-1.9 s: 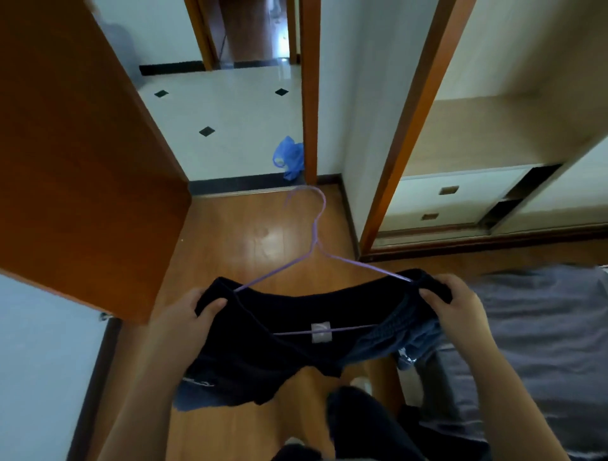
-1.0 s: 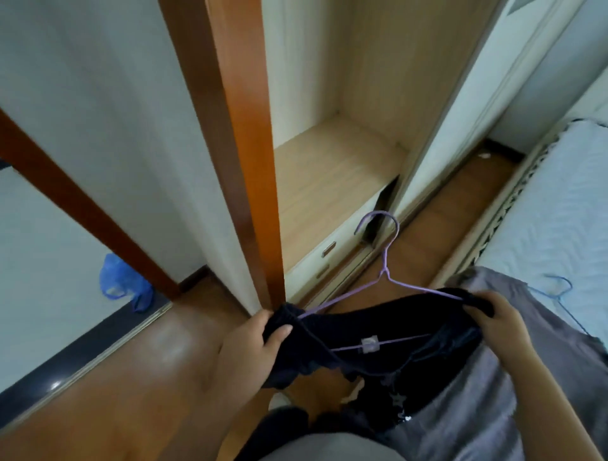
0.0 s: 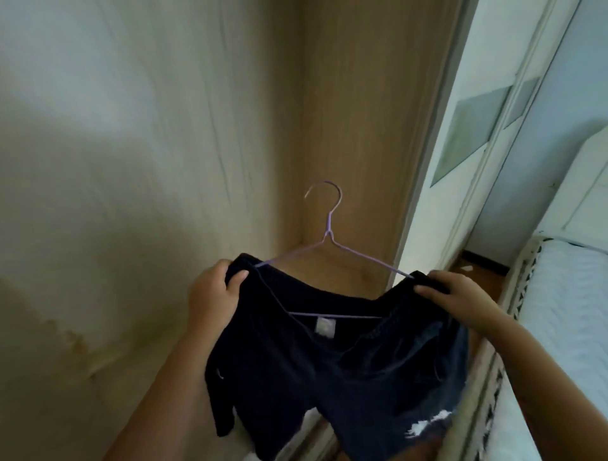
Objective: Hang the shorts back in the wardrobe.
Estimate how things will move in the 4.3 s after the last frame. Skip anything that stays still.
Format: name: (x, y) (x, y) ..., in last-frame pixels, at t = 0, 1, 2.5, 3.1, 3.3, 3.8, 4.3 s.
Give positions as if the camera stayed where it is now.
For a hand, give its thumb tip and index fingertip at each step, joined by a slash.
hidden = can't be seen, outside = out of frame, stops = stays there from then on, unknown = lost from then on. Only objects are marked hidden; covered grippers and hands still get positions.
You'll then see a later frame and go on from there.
dark navy shorts on a purple hanger: (337, 366) (190, 187) outside outside outside outside outside
left hand: (243, 264)/(234, 270) outside unknown
right hand: (412, 286)/(418, 292) (234, 68)/(227, 82) outside outside outside (85, 407)/(91, 408) outside

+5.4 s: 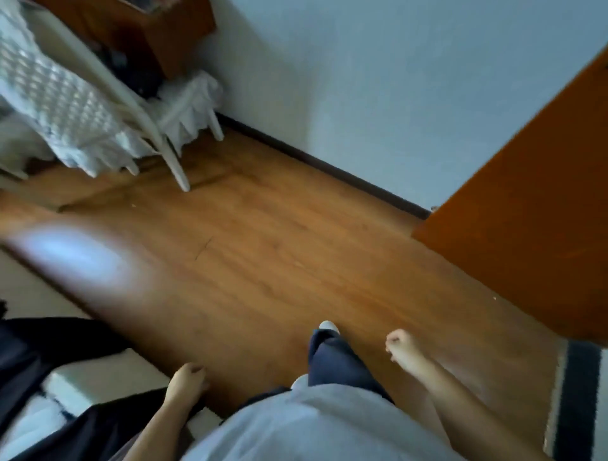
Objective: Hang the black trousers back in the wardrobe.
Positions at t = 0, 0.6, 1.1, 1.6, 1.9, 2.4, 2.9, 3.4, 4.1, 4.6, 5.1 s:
black trousers on a blue hanger: (81, 423) (81, 423) (81, 423) (81, 423) (81, 423) (81, 423) (81, 423) outside outside outside outside
left hand: (207, 378)/(214, 383) outside/(183, 457) (3, 420)/(15, 410) outside outside outside outside outside outside outside outside
right hand: (389, 343)/(385, 345) (264, 250)/(261, 254) (85, 245)/(85, 249) outside outside outside outside outside outside outside outside

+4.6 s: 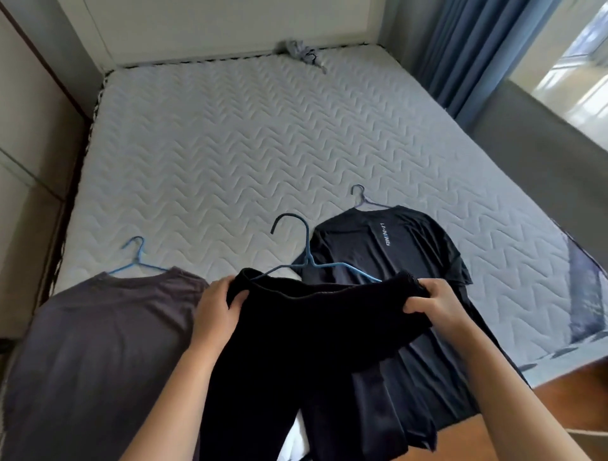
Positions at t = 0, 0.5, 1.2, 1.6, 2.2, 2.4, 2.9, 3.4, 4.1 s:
black trousers on a blue hanger: (304, 356) (326, 438) outside outside hidden hidden outside outside outside
left hand: (244, 291)/(238, 280) (256, 447)/(248, 454) outside unknown
right hand: (404, 311)/(407, 306) (426, 408)/(422, 399) outside unknown

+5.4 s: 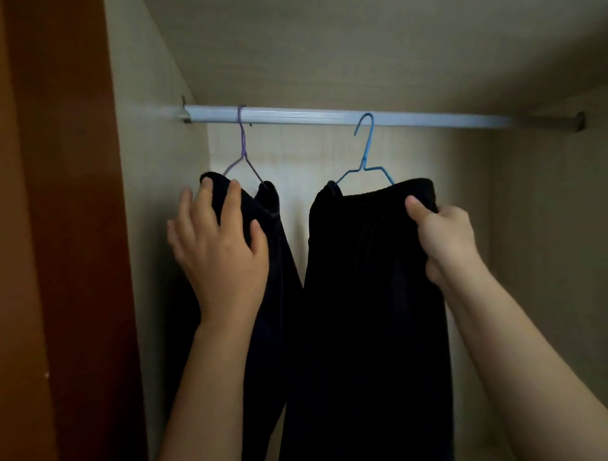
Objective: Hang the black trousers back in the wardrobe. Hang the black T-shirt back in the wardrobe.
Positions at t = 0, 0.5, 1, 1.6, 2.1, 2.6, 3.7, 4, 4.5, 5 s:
dark navy shorts on a purple hanger: (257, 328) (256, 301) (270, 311) (266, 329) (261, 325) (263, 339) hidden hidden hidden hidden
black trousers on a blue hanger: (371, 323) (325, 289) (339, 313) (353, 327) (362, 330) (353, 339) hidden hidden hidden hidden
left hand: (251, 224)/(230, 186) (233, 235)/(226, 209) (262, 259)/(255, 230) (293, 433)/(278, 398) outside outside unknown
right hand: (402, 197)/(400, 214) (352, 161)/(352, 182) (355, 218)/(360, 215) (400, 441)/(394, 426) outside outside unknown

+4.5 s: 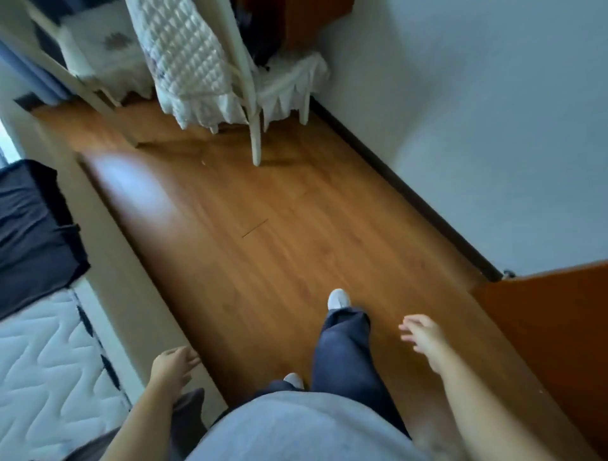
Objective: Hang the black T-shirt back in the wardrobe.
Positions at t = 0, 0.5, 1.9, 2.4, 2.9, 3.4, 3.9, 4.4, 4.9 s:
black Li-Ning T-shirt on a purple hanger: (33, 238) (33, 238) (33, 238) (33, 238) (33, 238) outside outside outside outside
left hand: (187, 353)/(193, 353) (182, 274)/(184, 271) outside outside outside outside outside outside outside
right hand: (407, 322)/(403, 321) (334, 146)/(334, 152) outside outside outside outside outside outside outside

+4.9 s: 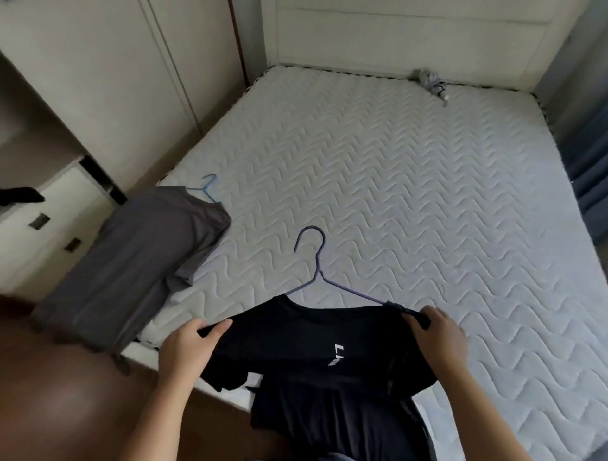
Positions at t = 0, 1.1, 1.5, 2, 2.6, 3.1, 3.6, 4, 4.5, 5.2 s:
black trousers on a blue hanger: (21, 196) (21, 196) (21, 196) (21, 196) (21, 196) (21, 196) (21, 196) (21, 196) outside outside
black Li-Ning T-shirt on a purple hanger: (328, 375) outside outside outside outside outside outside outside outside outside
left hand: (227, 316)/(209, 320) outside unknown
right hand: (407, 313)/(418, 323) outside outside outside outside outside outside outside outside outside

